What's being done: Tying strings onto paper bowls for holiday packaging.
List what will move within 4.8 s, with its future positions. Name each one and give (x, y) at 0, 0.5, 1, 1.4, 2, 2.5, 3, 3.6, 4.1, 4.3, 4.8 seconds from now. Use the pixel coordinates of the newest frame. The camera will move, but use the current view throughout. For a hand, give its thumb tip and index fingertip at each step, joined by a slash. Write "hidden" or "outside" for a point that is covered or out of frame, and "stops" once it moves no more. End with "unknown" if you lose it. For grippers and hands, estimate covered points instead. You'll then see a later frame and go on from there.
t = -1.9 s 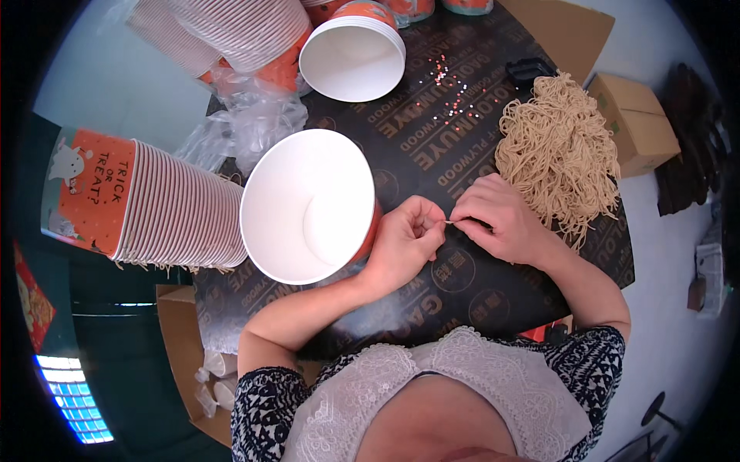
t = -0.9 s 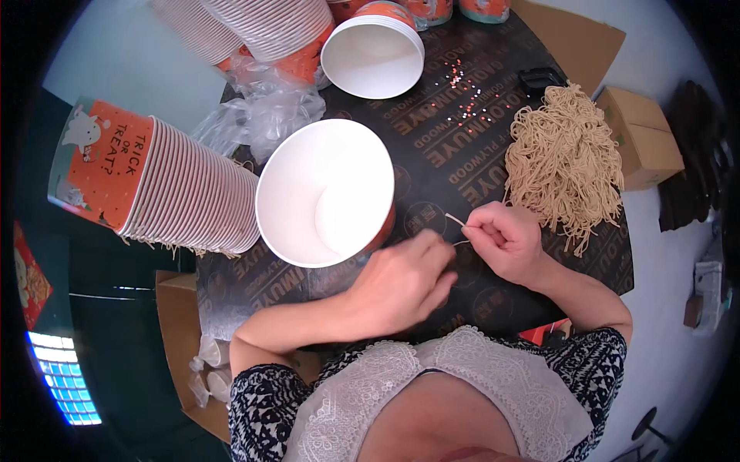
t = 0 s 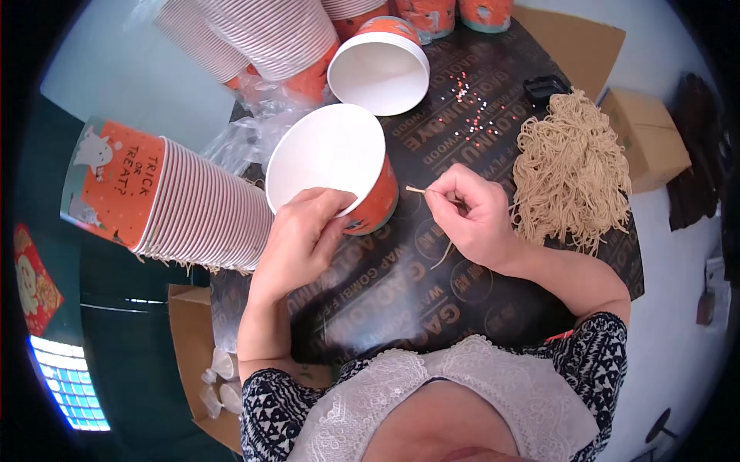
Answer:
orange Halloween paper bowl: (333, 171) (359, 177) (398, 190) (395, 197) (393, 209) (384, 203) (388, 202) (356, 213) (364, 203) (361, 198) (369, 198)
piece of tan twine: (425, 192) (447, 207) (466, 204) (480, 202) (481, 207) (475, 210) hidden hidden hidden hidden hidden
left hand: (343, 220)/(348, 203) (335, 203)/(341, 187) (384, 211)/(389, 202) (327, 182)/(335, 179) (346, 194)/(353, 180) (349, 200)/(363, 182) (384, 224)/(394, 208) (407, 258)/(414, 247) (410, 246)/(415, 246) (410, 242)/(416, 238) (418, 246)/(424, 233)
right hand: (429, 196)/(438, 203) (446, 178)/(431, 154) (441, 188)/(445, 165) (458, 152)/(454, 149) (457, 153)/(452, 153) (459, 165)/(442, 141) (438, 211)/(434, 182) (424, 248)/(425, 236) (422, 242)/(426, 230) (424, 238)/(425, 223) (439, 226)/(440, 223)

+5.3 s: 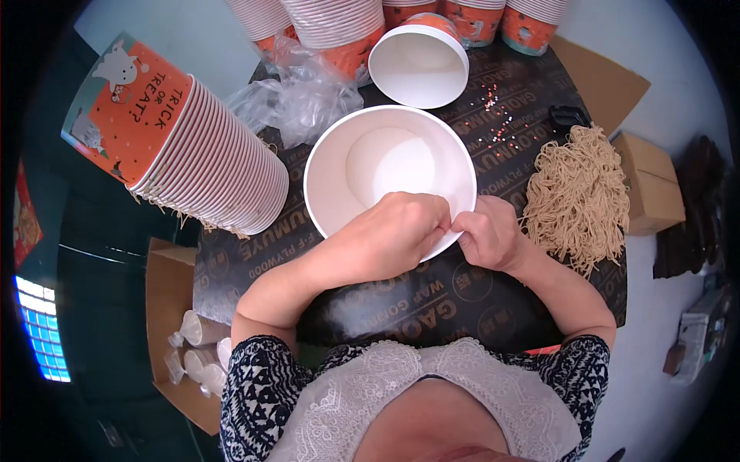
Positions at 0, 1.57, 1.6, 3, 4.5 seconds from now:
orange Halloween paper bowl: (390, 182) (363, 238) (359, 240) (445, 286) (424, 319)
left hand: (439, 236)/(442, 228) (304, 107)/(329, 114) (293, 120)/(321, 126) (384, 233)/(394, 188) (418, 179)/(419, 184)
right hand: (451, 224)/(457, 221) (446, 287)/(430, 263) (453, 282)/(434, 256) (421, 209)/(442, 202) (458, 276)/(473, 263)

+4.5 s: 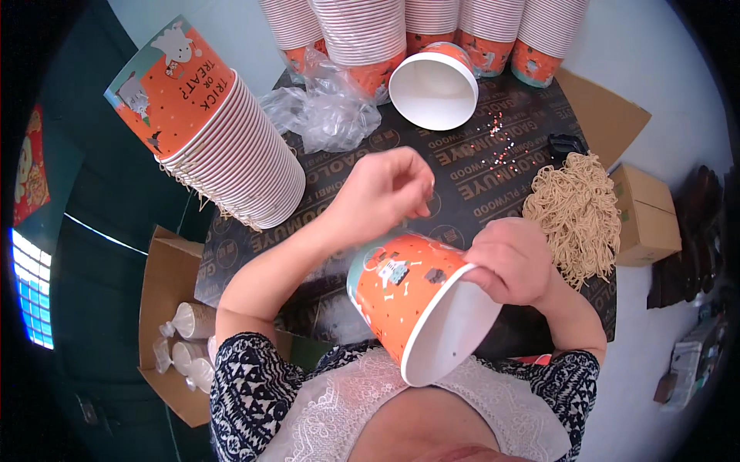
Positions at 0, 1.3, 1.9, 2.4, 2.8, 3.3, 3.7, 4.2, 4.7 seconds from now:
orange Halloween paper bowl: (425, 306) (453, 318) (451, 292) (412, 208) (387, 154) (389, 147) (392, 152) (387, 162) (386, 165)
piece of tan twine: hidden hidden hidden (499, 216) (463, 165) (455, 197) (440, 182) (429, 205) (426, 206)
left hand: (427, 188)/(427, 193) (516, 175)/(491, 132) (505, 132)/(503, 140) (377, 289)/(398, 252) (402, 188)/(409, 159) (438, 204)/(435, 212) (379, 187)/(383, 162) (388, 211)/(381, 203) (391, 217)/(382, 207)
right hand: (457, 272)/(471, 260) (460, 252)/(476, 250) (467, 227)/(483, 230) (439, 145)/(449, 161) (468, 125)/(453, 126) (455, 174)/(450, 174) (445, 189)/(448, 196) (435, 216)/(444, 220) unknown

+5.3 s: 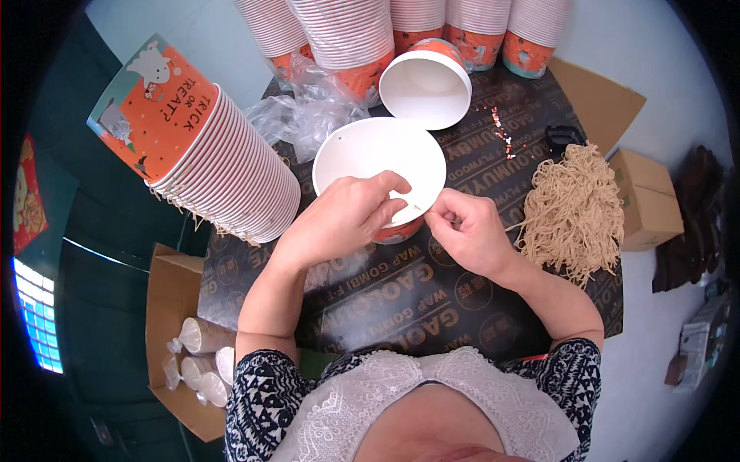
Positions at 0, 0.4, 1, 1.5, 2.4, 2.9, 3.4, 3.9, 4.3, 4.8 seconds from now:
orange Halloween paper bowl: (382, 176) (377, 173) (375, 176) (388, 177) (354, 175) (365, 180) stops
piece of tan twine: (422, 211) (424, 215) (430, 221) (445, 219) (432, 215) (425, 224) (437, 205) (438, 207) (429, 206) (434, 214)
left hand: (402, 209)/(401, 195) (407, 208)/(409, 209) (416, 211)/(410, 220) (435, 231)/(436, 226) (405, 200)/(404, 199) (421, 214)/(418, 214) (423, 222)/(419, 222) (423, 225)/(419, 223) (422, 210)/(417, 208) (416, 226)/(415, 214)
right hand: (429, 218)/(438, 221) (430, 215)/(434, 217) (438, 226)/(442, 220) (452, 219)/(451, 217) (458, 220)/(458, 216) (431, 227)/(436, 220) (452, 200)/(453, 191) (438, 212)/(435, 187) (436, 217)/(436, 195) (442, 217)/(440, 201)

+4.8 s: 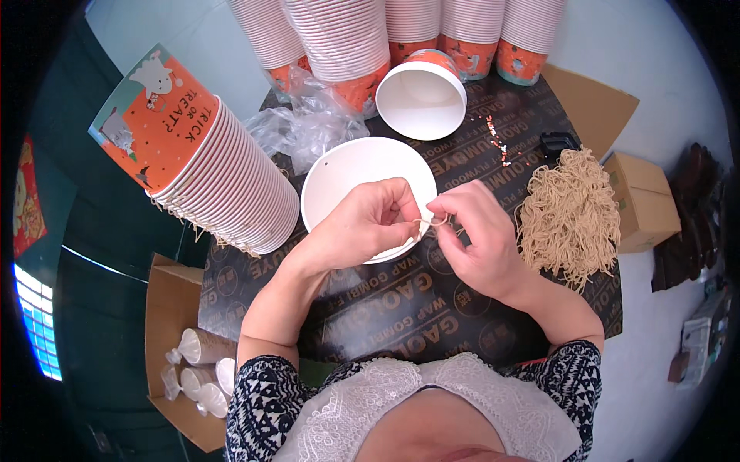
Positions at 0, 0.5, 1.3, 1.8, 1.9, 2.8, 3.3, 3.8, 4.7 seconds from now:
orange Halloween paper bowl: (368, 194) (361, 188) (377, 192) (385, 189) (384, 188) (371, 192) stops
piece of tan twine: (431, 223) (434, 216) (433, 224) (437, 222) (437, 223) (416, 232) (419, 230) (427, 229) (425, 234)
left hand: (414, 236)/(413, 224) (411, 222)/(420, 204) (413, 237)/(412, 218) (419, 231)/(417, 218) (419, 230)/(417, 218) (393, 209)/(387, 211) (400, 215)/(398, 210) (400, 215)/(405, 207) (397, 225)/(401, 220)
right hand: (440, 226)/(437, 210) (448, 225)/(445, 215) (437, 223)/(434, 217) (434, 220)/(421, 222) (433, 223)/(424, 226) (434, 245)/(438, 246) (434, 232)/(427, 226) (450, 239)/(441, 217) (445, 244)/(445, 230)

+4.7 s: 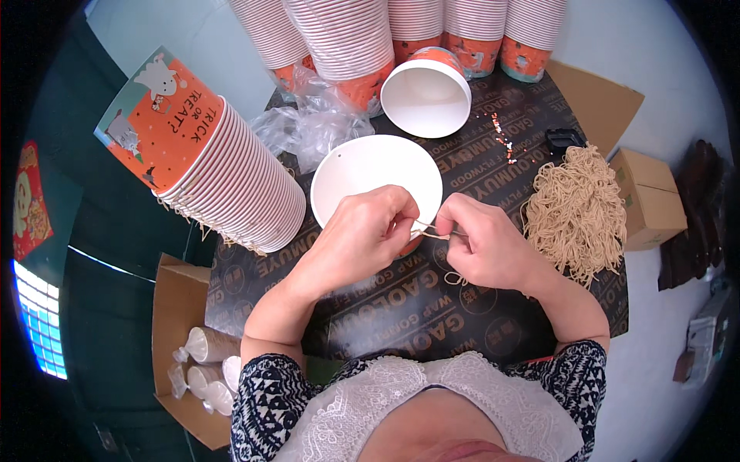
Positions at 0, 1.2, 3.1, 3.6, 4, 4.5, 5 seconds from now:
orange Halloween paper bowl: (377, 189) (378, 192) (371, 199) (334, 196) (360, 194) (373, 200) (397, 188)
piece of tan twine: (430, 232) (423, 234) (471, 211) (482, 154) (477, 203) (474, 184) (458, 223)
left hand: (403, 223)/(406, 218) (409, 232)/(413, 224) (304, 225)/(320, 211) (328, 251)/(320, 235) (400, 280)/(398, 231) (362, 245)/(367, 232) (421, 245)/(413, 225)
right hand: (451, 241)/(450, 228) (429, 235)/(432, 231) (494, 225)/(493, 234) (584, 184)/(581, 198) (572, 253)/(569, 261) (518, 202)/(500, 188) (465, 233)/(456, 196)

